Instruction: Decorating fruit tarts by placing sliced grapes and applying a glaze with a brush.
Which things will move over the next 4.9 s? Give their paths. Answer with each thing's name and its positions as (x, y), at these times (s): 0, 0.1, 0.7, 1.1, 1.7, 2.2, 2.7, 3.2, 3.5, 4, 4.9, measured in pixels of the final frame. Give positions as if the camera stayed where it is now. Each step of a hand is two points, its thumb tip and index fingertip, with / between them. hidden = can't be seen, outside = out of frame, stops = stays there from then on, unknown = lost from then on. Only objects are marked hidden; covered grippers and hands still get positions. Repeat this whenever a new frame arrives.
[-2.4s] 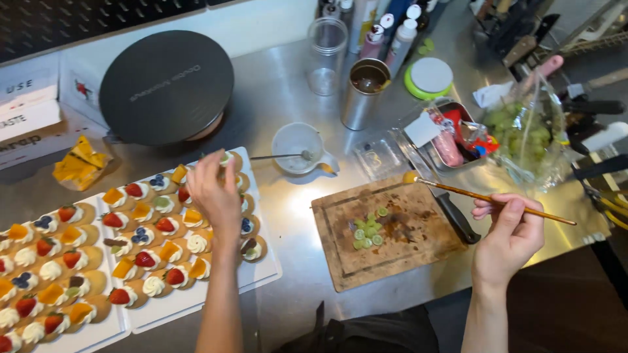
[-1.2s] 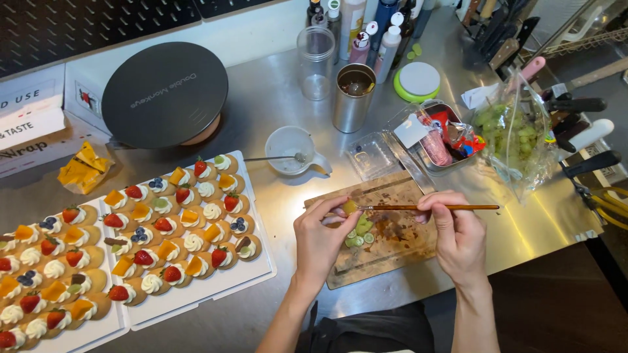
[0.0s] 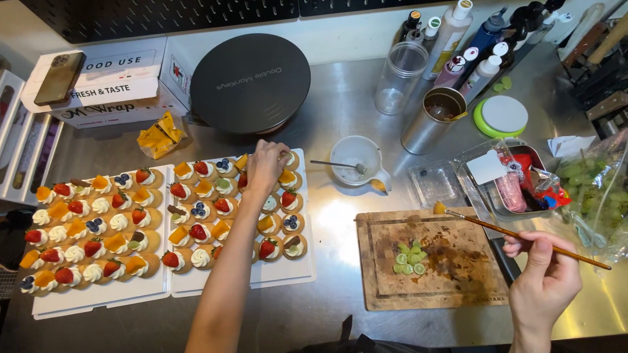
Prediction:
wooden-handled glaze brush: (520, 237) (522, 238) (550, 250) (544, 270) (562, 301) (561, 305) (560, 309) (529, 302) (432, 281) (334, 285) (299, 297)
green grape slice: hidden hidden hidden hidden hidden hidden hidden (406, 248) (341, 265) (271, 277) (252, 276)
left hand: (287, 158)/(286, 152) (288, 157)/(287, 152) (288, 158)/(286, 149) (421, 268)/(418, 245) (418, 265)/(417, 251) (432, 288)/(428, 278) (416, 247)/(416, 241) (395, 247)/(401, 236) (337, 272)/(339, 254) (268, 289)/(268, 270) (245, 283)/(249, 270)
right hand: (543, 238)/(527, 243) (543, 239)/(527, 245) (576, 253)/(557, 253) (573, 276)/(556, 271) (590, 309)/(570, 300) (592, 312)/(571, 304) (590, 317)/(569, 308) (571, 315)/(545, 303) (460, 283)/(445, 277) (344, 283)/(337, 284) (314, 299)/(308, 294)

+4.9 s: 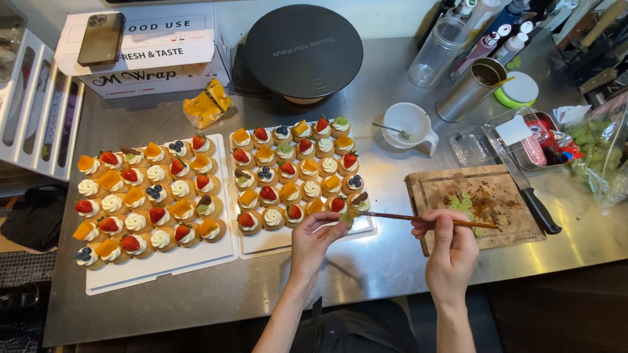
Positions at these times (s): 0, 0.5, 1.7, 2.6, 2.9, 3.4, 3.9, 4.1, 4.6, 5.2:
wooden-handled glaze brush: (422, 220) (420, 210) (442, 197) (488, 206) (486, 205) (490, 204) (509, 209) (561, 223) (595, 236) (597, 210)
green grape slice: (345, 220) (352, 210) (327, 178) hidden hidden hidden hidden hidden (329, 158) (329, 158)
left hand: (342, 225)/(339, 216) (351, 218)/(347, 207) (329, 180)/(321, 174) (326, 163)/(321, 155) (331, 166)/(326, 157) (325, 160)/(320, 153) (326, 161)/(319, 154) (366, 151)/(357, 137) (450, 217)/(444, 203) (458, 222)/(454, 212)
right hand: (443, 217)/(428, 218) (444, 206)/(428, 208) (459, 191)/(446, 195) (513, 203)/(495, 204) (513, 201)/(495, 203) (516, 201)/(498, 202) (536, 207)/(517, 208) (595, 227)/(569, 227) outside/(613, 238) outside/(606, 210)

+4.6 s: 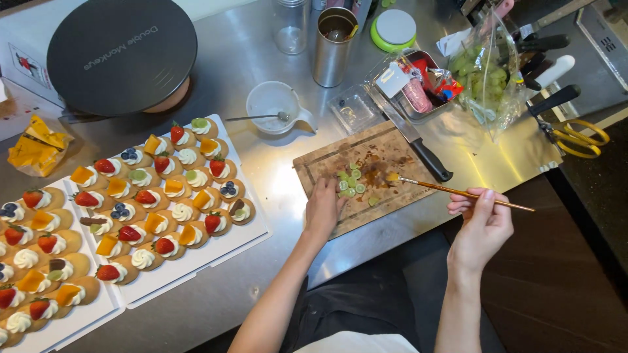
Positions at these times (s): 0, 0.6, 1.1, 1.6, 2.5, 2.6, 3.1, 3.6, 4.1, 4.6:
wooden-handled glaze brush: (460, 193) (458, 166) (417, 165) (374, 167) (369, 155) (371, 153) (311, 101) (295, 105) (342, 90) (468, 156)
green grape slice: hidden hidden (334, 180) (302, 188) (237, 183) (230, 183) (193, 180) stops
left hand: (345, 199)/(337, 186) (357, 201)/(349, 191) (330, 184)/(332, 173) (299, 198)/(297, 183) (189, 182)/(187, 177) (191, 183)/(190, 178) (195, 183)/(185, 174) (324, 215)/(318, 204) (359, 197)/(349, 188) (349, 181)/(344, 170)
right hand: (493, 191)/(476, 191) (484, 159)/(467, 163) (444, 157)/(427, 161) (384, 161)/(374, 166) (380, 149)/(373, 151) (382, 148)/(374, 149) (319, 93)/(313, 97) (293, 93)/(300, 96) (347, 82)/(341, 88) (493, 156)/(476, 155)

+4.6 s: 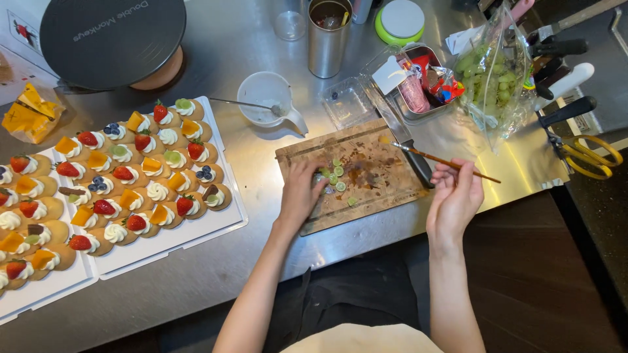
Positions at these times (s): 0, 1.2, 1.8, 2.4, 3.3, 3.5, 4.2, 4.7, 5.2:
wooden-handled glaze brush: (446, 163) (304, 134) (241, 154) (314, 140) (390, 151) (332, 164) (158, 242) (142, 294) (190, 296)
green grape slice: hidden hidden hidden hidden (311, 164) (258, 179) (116, 262) (112, 291) (103, 308)
left hand: (323, 177)/(320, 165) (187, 212)/(180, 203) (97, 293)/(86, 288) (278, 221)/(270, 213) (310, 173)/(314, 163) (250, 185)/(256, 167) (107, 270)/(121, 252) (106, 300)/(120, 281) (100, 311)/(113, 294)
right hand: (472, 165)/(456, 162) (327, 121)/(317, 133) (261, 138)/(254, 152) (342, 128)/(330, 135) (419, 146)/(405, 148) (355, 155)/(346, 161) (161, 235)/(162, 236) (147, 292)/(147, 290) (195, 295)/(197, 289)

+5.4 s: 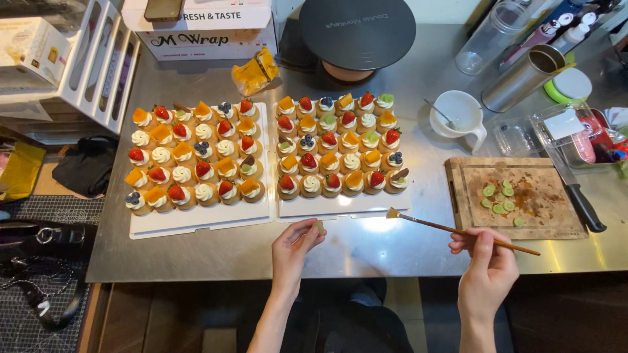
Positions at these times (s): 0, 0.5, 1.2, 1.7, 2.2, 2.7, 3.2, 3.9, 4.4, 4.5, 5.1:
wooden-handled glaze brush: (463, 233) (472, 228) (519, 250) (601, 261) outside (577, 202) (500, 183) (492, 210) (511, 233) (514, 231) (522, 191)
green grape slice: (320, 227) (315, 175) hidden hidden (345, 157) stops
green grape slice: hidden hidden hidden hidden hidden (482, 192) (414, 180) (354, 149) (352, 154) (352, 154) (351, 159)
left hand: (314, 229)/(317, 221) (314, 179)/(310, 172) (347, 160)/(345, 153) (385, 158)/(379, 145) (479, 199)/(473, 188) (475, 194)/(472, 187) (406, 184)/(405, 176) (352, 151)/(351, 143) (351, 159)/(351, 152) (351, 158)/(351, 152) (342, 154)/(340, 145)
right hand: (486, 234)/(470, 233) (502, 232)/(484, 230) (552, 258)/(532, 255) outside/(614, 268) outside (605, 202)/(585, 201) (520, 181)/(503, 182) (515, 214)/(499, 214) (535, 238)/(519, 237) (538, 236)/(522, 235) (546, 192)/(530, 194)

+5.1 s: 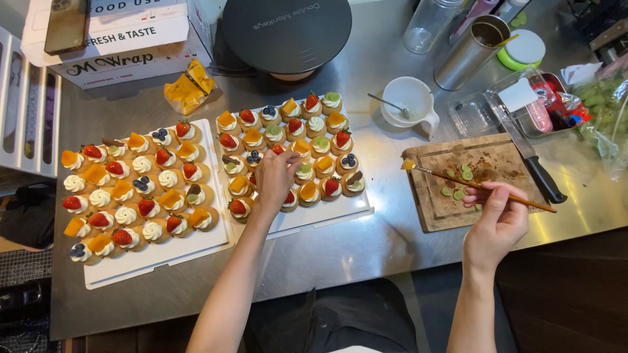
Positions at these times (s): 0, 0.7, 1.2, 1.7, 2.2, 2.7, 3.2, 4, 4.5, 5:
wooden-handled glaze brush: (479, 187) (437, 104) (520, 96) (599, 194) (607, 193) (549, 199) (451, 199) (402, 237) (436, 254) (603, 272)
green grape slice: hidden hidden hidden hidden (452, 165) (443, 194) (355, 200) (265, 199) (263, 201) (258, 202)
left hand: (299, 165)/(296, 156) (348, 202)/(341, 187) (456, 195)/(454, 185) (469, 180)/(463, 166) (459, 171)/(453, 162) (446, 198)/(442, 187) (357, 213)/(349, 196) (263, 201)/(258, 196) (259, 205)/(255, 197) (436, 205)/(432, 197)
right hand: (502, 188)/(487, 189) (449, 94)/(445, 99) (540, 89)/(525, 93) outside/(615, 198) outside/(623, 195) (583, 197)/(563, 197) (465, 196)/(452, 196) (420, 239)/(408, 235) (457, 259)/(445, 252) outside/(619, 276)

